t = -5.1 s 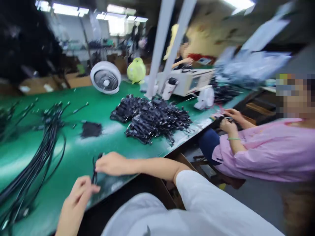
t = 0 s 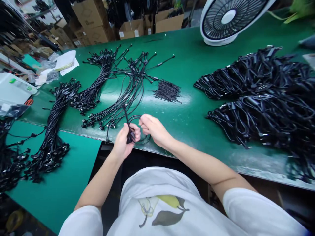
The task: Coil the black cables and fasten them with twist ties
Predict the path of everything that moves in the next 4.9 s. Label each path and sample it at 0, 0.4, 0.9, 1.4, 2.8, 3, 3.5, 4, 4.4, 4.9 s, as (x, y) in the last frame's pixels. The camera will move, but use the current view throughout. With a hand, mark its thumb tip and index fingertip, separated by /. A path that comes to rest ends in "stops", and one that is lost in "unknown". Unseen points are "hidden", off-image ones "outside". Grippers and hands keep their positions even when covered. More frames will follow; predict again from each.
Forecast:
black cable: (134, 129) (136, 128) (141, 130) (146, 131) (152, 148) (157, 131) (145, 126) (157, 117) (159, 123) (163, 130)
black twist tie: hidden hidden hidden hidden hidden hidden (175, 80) (153, 116) hidden hidden
left hand: (127, 122)/(136, 131) (130, 126)/(136, 136) (134, 132)/(138, 140) (147, 137)/(146, 146) (160, 140)/(159, 147) (158, 131)/(156, 137) (148, 127)/(149, 130) (158, 120)/(161, 118) (156, 132)/(157, 135) (158, 138)/(161, 137)
right hand: (140, 113)/(141, 121) (143, 120)/(144, 127) (150, 113)/(152, 125) (152, 117)/(144, 122) (158, 141)/(161, 141) (161, 120)/(160, 119) (177, 81)/(177, 81) (162, 128)/(163, 130) (157, 130)/(156, 129) (160, 136)/(161, 137)

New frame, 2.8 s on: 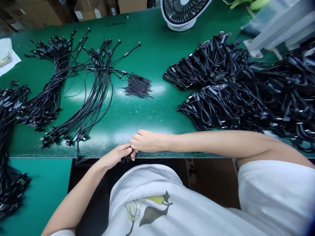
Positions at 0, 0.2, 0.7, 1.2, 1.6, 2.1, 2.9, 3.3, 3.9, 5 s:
black cable: (128, 157) (130, 137) (117, 134) (127, 123) (131, 129) (137, 135) (118, 141) (126, 136) (127, 139) (127, 128)
black twist tie: hidden hidden (144, 75) (123, 123) hidden hidden (118, 142) (127, 140) (127, 141) hidden
left hand: (134, 148)/(136, 153) (131, 138)/(131, 143) (120, 136)/(123, 137) (128, 128)/(132, 123) (130, 138)/(132, 141) (133, 144)/(136, 142) (114, 140)/(115, 134) (126, 146)/(133, 147) (123, 149)/(130, 157) (113, 138)/(120, 122)
right hand: (134, 147)/(138, 145) (133, 124)/(133, 123) (146, 76)/(145, 75) (135, 134)/(137, 135) (128, 139)/(129, 136) (134, 143)/(137, 142) (119, 143)/(127, 147) (129, 137)/(134, 140) (128, 138)/(136, 144) (128, 138)/(131, 137)

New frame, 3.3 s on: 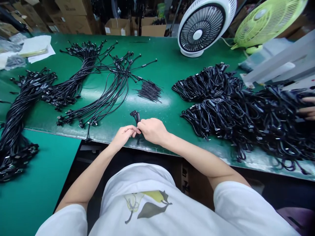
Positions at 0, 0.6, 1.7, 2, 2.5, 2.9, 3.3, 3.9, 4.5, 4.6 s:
black cable: (137, 125) (138, 126) (138, 120) (142, 129) (145, 130) (139, 128) (145, 132) (144, 128) (149, 127) (149, 128)
left hand: (135, 133)/(141, 135) (136, 131)/(138, 142) (130, 120)/(135, 111) (133, 124)/(137, 113) (137, 122)/(141, 112) (140, 120)/(142, 117) (143, 133)/(150, 122) (140, 126)/(144, 119) (148, 127)/(146, 122) (149, 129)/(148, 122)
right hand: (140, 125)/(142, 130) (139, 126)/(144, 132) (137, 127)/(139, 129) (139, 133)/(142, 139) (143, 138)/(143, 136) (140, 135)/(139, 135) (148, 140)/(145, 140) (147, 132)/(146, 128) (156, 131)/(154, 127) (156, 132)/(154, 128)

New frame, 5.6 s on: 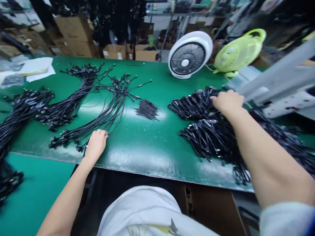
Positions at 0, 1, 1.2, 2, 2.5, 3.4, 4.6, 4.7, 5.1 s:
black cable: hidden (87, 96) (76, 94) (12, 89) (52, 127) (48, 179) (105, 145) (108, 151) (112, 156)
left hand: (108, 135)/(108, 135) (67, 118)/(65, 118) (53, 118)/(51, 117) outside outside/(9, 187) (49, 176)/(54, 172) (75, 170)/(87, 167) (79, 172)/(88, 174) (108, 160)/(113, 151)

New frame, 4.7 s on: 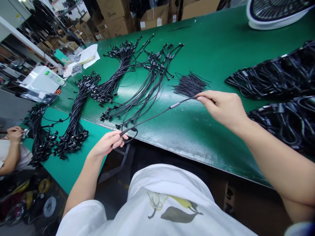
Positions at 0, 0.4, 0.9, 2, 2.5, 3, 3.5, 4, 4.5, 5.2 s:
black cable: (143, 123) (146, 127) (157, 129) (174, 137) (162, 124) (168, 125) (176, 127) (174, 129) (173, 131) (171, 115)
black twist tie: hidden hidden hidden hidden (206, 95) (213, 96) hidden hidden hidden (171, 116)
left hand: (121, 133)/(126, 137) (143, 129)/(147, 123) (154, 129)/(154, 140) (174, 137)/(177, 145) (166, 126)/(164, 133) (171, 126)/(173, 129) (170, 132)/(175, 128) (172, 135)/(173, 137) (170, 134)/(174, 134) (162, 135)/(171, 139)
right hand: (200, 98)/(194, 96) (163, 149)/(169, 154) (163, 117)/(162, 125) (181, 101)/(170, 122) (207, 98)/(205, 97) (220, 100)/(216, 101) (169, 137)/(167, 137) (172, 139)/(173, 136) (171, 138)/(172, 140) (171, 117)/(175, 127)

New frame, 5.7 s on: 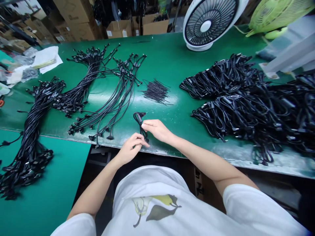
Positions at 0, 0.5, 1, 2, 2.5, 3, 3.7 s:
black cable: (142, 127) (140, 137) (155, 137) (148, 125) (211, 82) (203, 83) (186, 81)
black twist tie: (142, 127) (140, 139) hidden hidden hidden hidden hidden
left hand: (142, 143)/(148, 146) (143, 139)/(146, 133) (139, 137)/(150, 132) (146, 125)/(143, 116) (113, 131)/(109, 123) (111, 127)/(108, 123) (101, 115)/(100, 110)
right hand: (141, 126)/(147, 133) (142, 140)/(146, 147) (150, 132)/(144, 138) (150, 129)/(151, 126) (219, 86)/(217, 82) (207, 89)/(208, 80) (184, 82)/(185, 83)

